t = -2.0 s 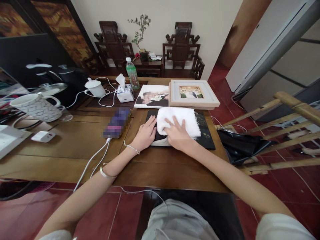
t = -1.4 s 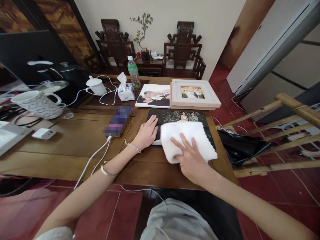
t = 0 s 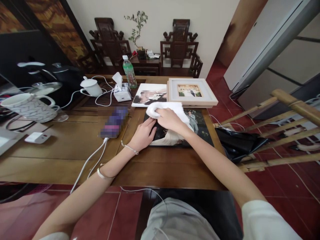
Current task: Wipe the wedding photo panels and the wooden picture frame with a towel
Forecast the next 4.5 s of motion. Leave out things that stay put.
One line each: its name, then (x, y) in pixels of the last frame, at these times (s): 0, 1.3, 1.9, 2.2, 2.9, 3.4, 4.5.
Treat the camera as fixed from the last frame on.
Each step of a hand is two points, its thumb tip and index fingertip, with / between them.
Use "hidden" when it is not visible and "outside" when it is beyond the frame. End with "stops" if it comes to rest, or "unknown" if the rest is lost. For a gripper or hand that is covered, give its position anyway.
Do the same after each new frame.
white towel: (169, 112) (201, 125) (202, 143) (191, 131) (185, 119) (182, 131) (190, 121)
right hand: (161, 117)/(154, 116) (199, 139)/(190, 134) (201, 164)/(191, 165) (188, 149)/(177, 146) (180, 134)/(171, 130) (177, 148)/(167, 146) (182, 136)/(173, 133)

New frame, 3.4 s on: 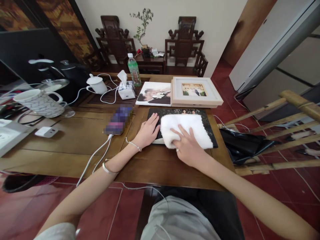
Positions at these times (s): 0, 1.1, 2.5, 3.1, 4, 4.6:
white towel: (186, 130) (194, 120) (194, 110) (213, 143) (206, 90) (209, 147)
dark wedding photo panel with white back and stand: (181, 126) (181, 126) (181, 126) (181, 126) (186, 93) (197, 120)
left hand: (160, 126)/(161, 117) (158, 121)/(160, 113) (160, 126)/(163, 118) (161, 126)/(163, 118) (153, 113)/(152, 109) (158, 117)/(159, 117)
right hand: (180, 147)/(170, 144) (186, 135)/(177, 132) (194, 106)/(192, 108) (217, 158)/(206, 161) (188, 121)/(187, 126) (240, 131)/(236, 118)

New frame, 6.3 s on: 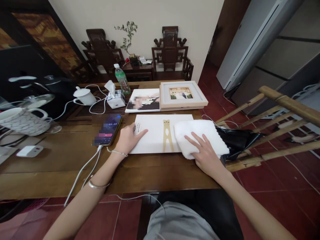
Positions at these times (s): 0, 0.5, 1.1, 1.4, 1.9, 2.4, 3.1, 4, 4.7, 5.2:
white towel: (200, 137) (201, 135) (201, 133) (190, 115) (203, 145) (192, 116) (195, 124) (201, 140) (200, 138) (186, 118)
left hand: (147, 130)/(139, 132) (147, 131)/(140, 125) (149, 131)/(150, 123) stops
right hand: (199, 154)/(192, 158) (201, 152)/(194, 156) (201, 148)/(193, 151) (188, 127)/(180, 124) (206, 163)/(195, 167) (192, 127)/(182, 125) (196, 135)/(187, 134) (208, 154)/(198, 158) (202, 153)/(191, 153) (184, 128)/(175, 126)

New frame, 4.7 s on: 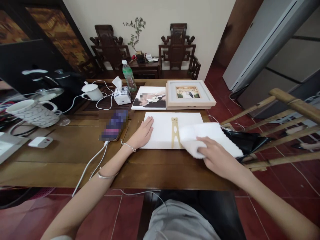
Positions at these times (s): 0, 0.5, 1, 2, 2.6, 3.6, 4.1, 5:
white towel: (207, 139) (193, 118) (187, 145) (182, 149) (177, 129) (164, 127) (178, 126) (198, 116)
left hand: (153, 128)/(155, 120) (153, 128)/(155, 120) (153, 128)/(155, 120) (153, 128)/(155, 120) (153, 128)/(156, 120) (141, 115)/(148, 111) (155, 131)/(156, 123) (153, 131)/(156, 123)
right hand: (208, 155)/(197, 154) (190, 128)/(181, 125) (180, 160)/(170, 161) (173, 166)/(165, 166) (170, 141)/(162, 139) (157, 144)/(149, 142) (173, 136)/(166, 137) (199, 120)/(191, 121)

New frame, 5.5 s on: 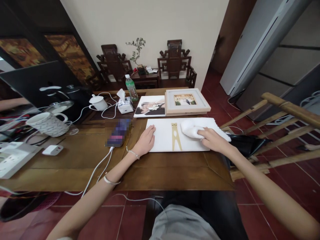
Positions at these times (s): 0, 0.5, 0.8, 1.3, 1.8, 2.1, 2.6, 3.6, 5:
white towel: (202, 129) (200, 127) (207, 147) (197, 123) (208, 147) (200, 132) (195, 122) (193, 118) (185, 147)
right hand: (206, 139)/(196, 138) (199, 137)/(189, 136) (210, 165)/(196, 164) (194, 133)/(184, 131) (211, 167)/(200, 168) (199, 144)/(190, 143) (192, 132)/(186, 131) (190, 121)/(186, 123) (181, 165)/(171, 165)

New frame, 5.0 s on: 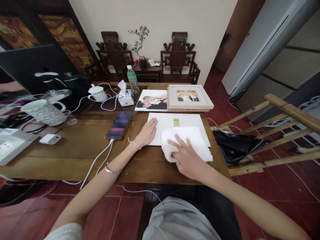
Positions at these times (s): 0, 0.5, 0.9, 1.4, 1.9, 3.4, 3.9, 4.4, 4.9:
white towel: (186, 143) (178, 119) (181, 145) (176, 120) (179, 140) (166, 114) (191, 115) (205, 137) (197, 118)
right hand: (181, 161)/(171, 160) (171, 129)/(164, 125) (173, 164)/(167, 163) (169, 130)/(162, 126) (174, 159)/(166, 157) (156, 115)/(156, 116) (189, 115)/(184, 116) (208, 154)/(203, 156) (195, 126)/(188, 124)

